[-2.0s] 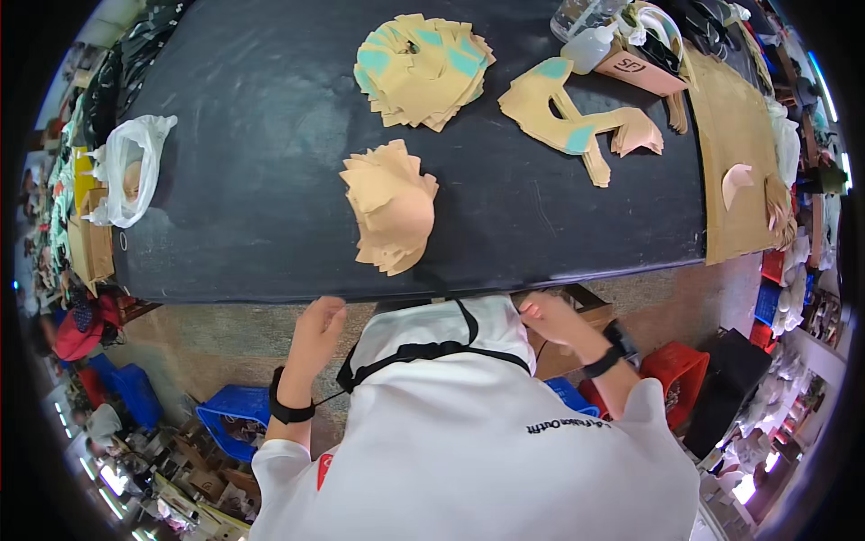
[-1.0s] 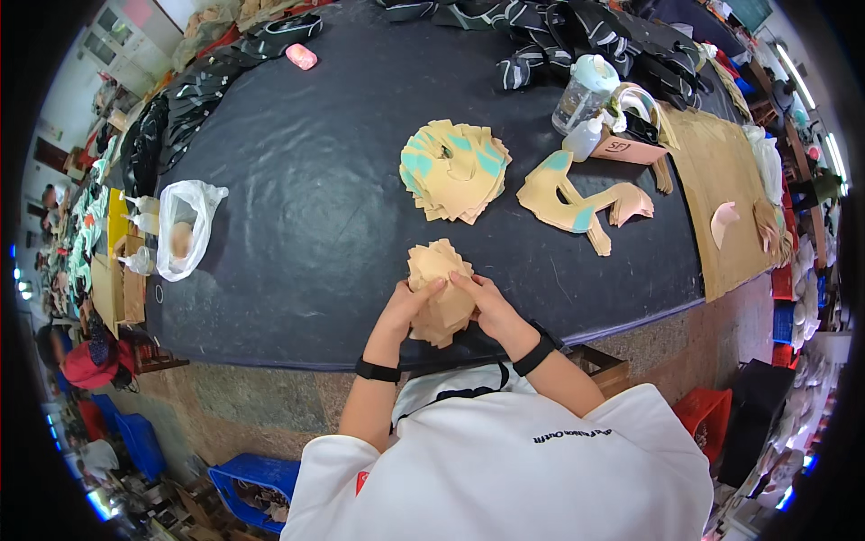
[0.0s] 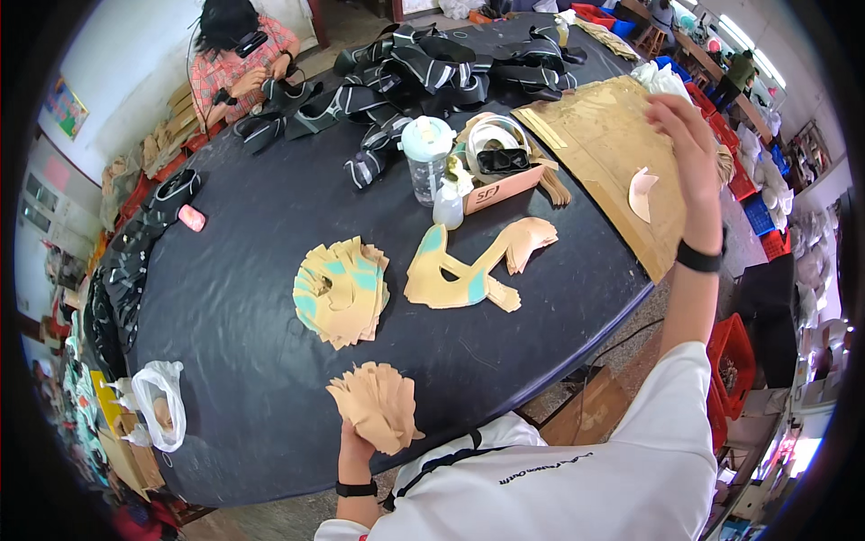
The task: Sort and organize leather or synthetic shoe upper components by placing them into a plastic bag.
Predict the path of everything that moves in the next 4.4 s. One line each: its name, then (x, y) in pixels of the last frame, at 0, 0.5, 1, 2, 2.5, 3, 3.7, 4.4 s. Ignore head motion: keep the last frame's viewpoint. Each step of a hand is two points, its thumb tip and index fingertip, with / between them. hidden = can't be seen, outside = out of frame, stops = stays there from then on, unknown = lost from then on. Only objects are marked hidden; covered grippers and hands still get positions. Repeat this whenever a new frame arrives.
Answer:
large fanned stack of tan shoe pieces: (376, 406) (372, 409) (400, 382) (387, 411) (400, 416) (374, 415) (405, 441) (402, 404)
rubber band: hidden hidden (503, 141) (439, 389) (430, 403) (421, 409) (421, 428) (458, 425)
left hand: (344, 412)/(362, 388) (338, 400)/(364, 369) (390, 397)/(375, 360) (332, 414)/(367, 385) (362, 451)/(371, 392) (323, 431)/(341, 392) (351, 459)/(376, 404) (419, 465)/(365, 400)
right hand: (659, 112)/(647, 102) (463, 154)/(467, 150) (506, 127)/(505, 121) (428, 394)/(417, 375) (411, 408)/(397, 388) (399, 403)/(377, 392) (404, 453)/(380, 418) (416, 463)/(400, 372)

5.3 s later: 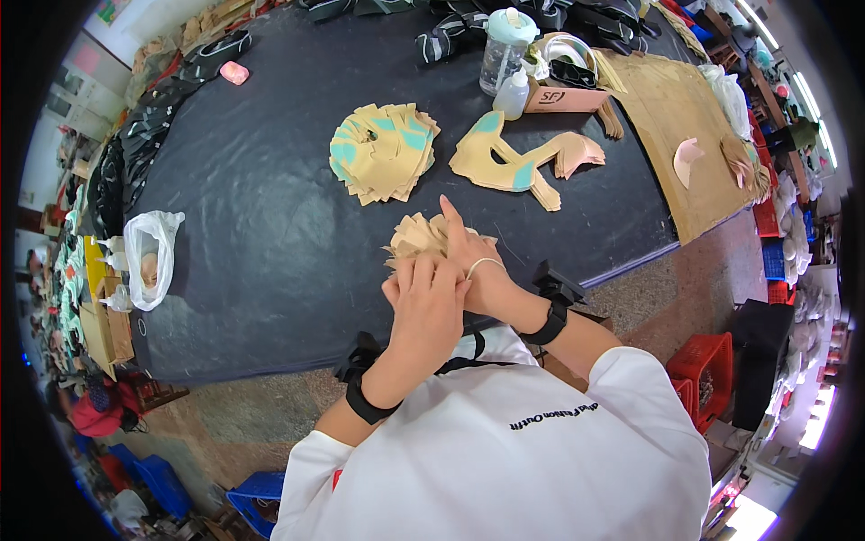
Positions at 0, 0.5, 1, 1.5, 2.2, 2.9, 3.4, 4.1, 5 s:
large fanned stack of tan shoe pieces: (423, 243) (431, 284) (441, 283) (457, 246) (402, 262) (382, 268) (379, 280) (212, 279) (265, 228)
rubber band: (482, 262) (420, 222) (395, 254) (450, 264) (413, 264) (408, 255) (416, 272) (263, 274) hidden
translucent white plastic bag: (150, 258) (150, 258) (150, 258) (150, 258) (150, 258) (150, 258) (160, 253) (198, 264) (240, 251)
left hand: (462, 283)/(455, 280) (382, 267)/(408, 217) (357, 269)/(379, 239) (377, 274)/(373, 256) (416, 269)/(393, 239) (231, 278)/(224, 268) (159, 291)/(157, 292) (258, 319)/(227, 303) (273, 323)/(267, 311)
right hand: (430, 287)/(451, 199) (447, 326)/(427, 280) (468, 326)/(456, 260) (477, 246)/(477, 213) (441, 242)/(447, 241) (426, 243)/(406, 247) (428, 260)/(412, 265) (273, 237)/(257, 252) (280, 249)/(286, 222)

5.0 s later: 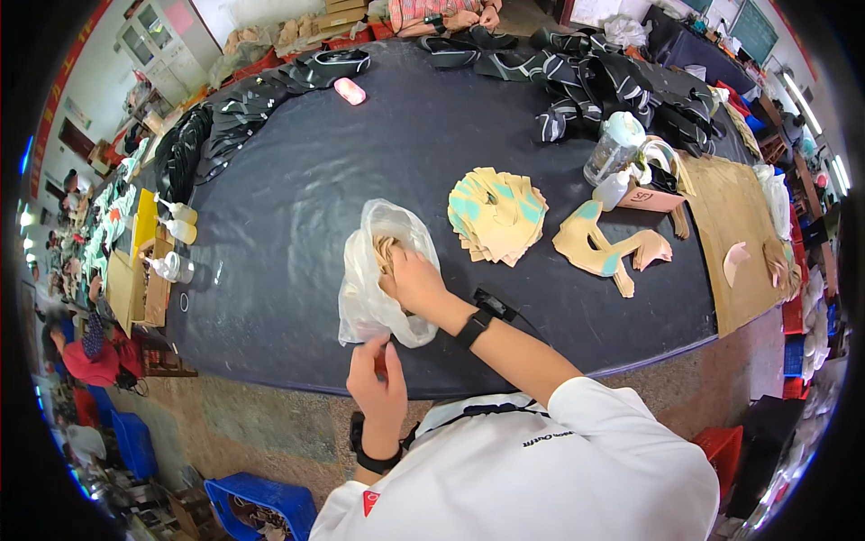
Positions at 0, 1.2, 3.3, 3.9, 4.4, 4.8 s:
large fanned stack of tan shoe pieces: (389, 257) (410, 269) (390, 322) (379, 303) (362, 296) (321, 286)
translucent white plastic bag: (383, 275) (408, 281) (391, 313) (391, 302) (390, 308) (360, 270)
small curled stack of tan shoe pieces: hidden (408, 297) (412, 293) (442, 309) (457, 324) (507, 332)
left hand: (384, 351)/(383, 337) (513, 349)/(509, 346) (339, 340)/(337, 333) (323, 322)/(306, 314) (409, 326)/(393, 296) (346, 302)/(331, 279)
right hand: (385, 279)/(395, 255) (482, 347)/(482, 335) (379, 319)/(391, 294) (446, 289)/(438, 282) (450, 326)/(466, 293) (510, 324)/(515, 303)

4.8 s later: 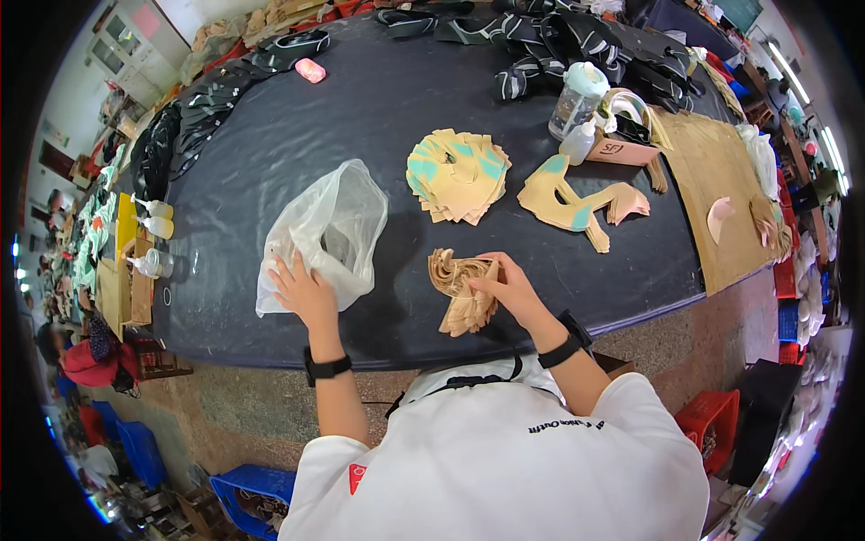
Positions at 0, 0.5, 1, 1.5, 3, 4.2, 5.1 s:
small curled stack of tan shoe pieces: (464, 289) (490, 341) (476, 354) (490, 362) (467, 273) (495, 299) (477, 276)
left hand: (311, 274)/(295, 252) (461, 355)/(474, 291) (475, 375)/(477, 315) (486, 383)/(489, 326) (463, 270)/(458, 264) (493, 332)/(488, 271) (461, 272)/(448, 272)
right hand: (471, 283)/(478, 262) (474, 330)/(471, 294) (509, 343)/(486, 330) (518, 348)/(515, 339) (479, 427)/(484, 419) (491, 332)/(479, 271) (477, 286)/(485, 253)

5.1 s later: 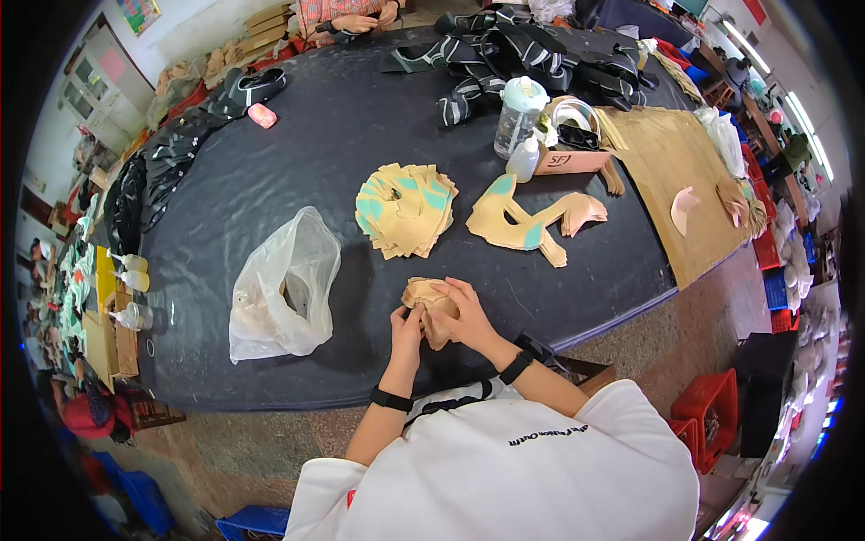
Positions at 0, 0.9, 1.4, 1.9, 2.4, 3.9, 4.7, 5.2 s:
few curved tan shoe pieces: hidden hidden hidden hidden hidden (457, 329) (481, 346) (484, 291)
left hand: (417, 305)/(407, 306) (423, 315)/(423, 306) (449, 318)/(450, 318) (450, 328)/(450, 328) (451, 332)/(451, 332) (443, 315)/(444, 311) (470, 354)/(479, 350) (427, 339)/(431, 309)
right hand: (433, 317)/(437, 285) (465, 285)/(463, 280) (465, 313)/(456, 304) (461, 325)/(452, 317) (461, 322)/(454, 315) (470, 307)/(447, 310) (495, 345)/(472, 339) (470, 290)/(472, 273)

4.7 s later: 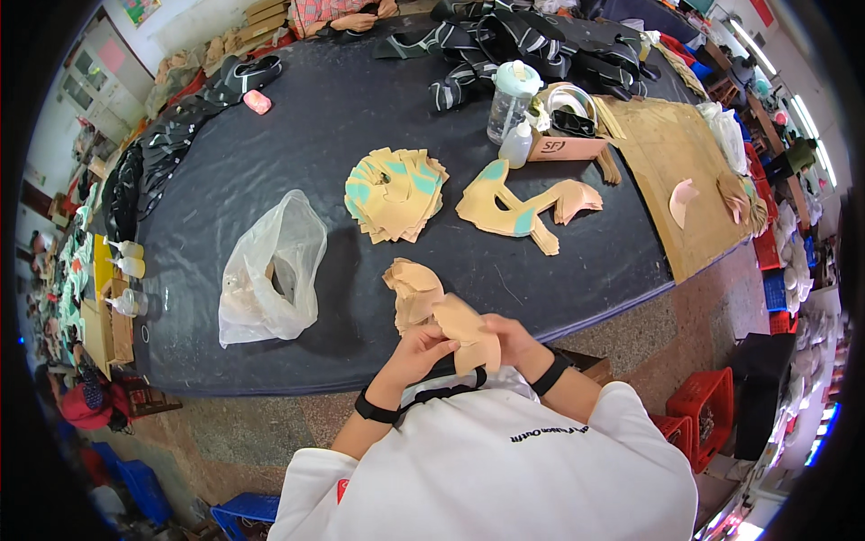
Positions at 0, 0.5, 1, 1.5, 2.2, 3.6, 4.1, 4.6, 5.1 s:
few curved tan shoe pieces: (466, 333) (472, 276) (442, 271) (450, 278) (468, 285) (463, 292) (427, 306) (444, 299) (459, 303)
left hand: (455, 341)/(464, 337) (413, 324)/(418, 294) (413, 321)/(417, 295) (418, 302)/(423, 300) (418, 314)/(426, 308) (426, 286)/(445, 299) (400, 301)/(392, 298) (400, 324)/(410, 319) (426, 332)/(427, 334)
right hand: (480, 332)/(457, 326) (458, 274)/(460, 258) (444, 287)/(444, 282) (441, 293)/(440, 289) (470, 297)/(468, 276) (472, 292)/(464, 277) (426, 297)/(417, 285) (410, 318)/(405, 316) (436, 328)/(429, 324)

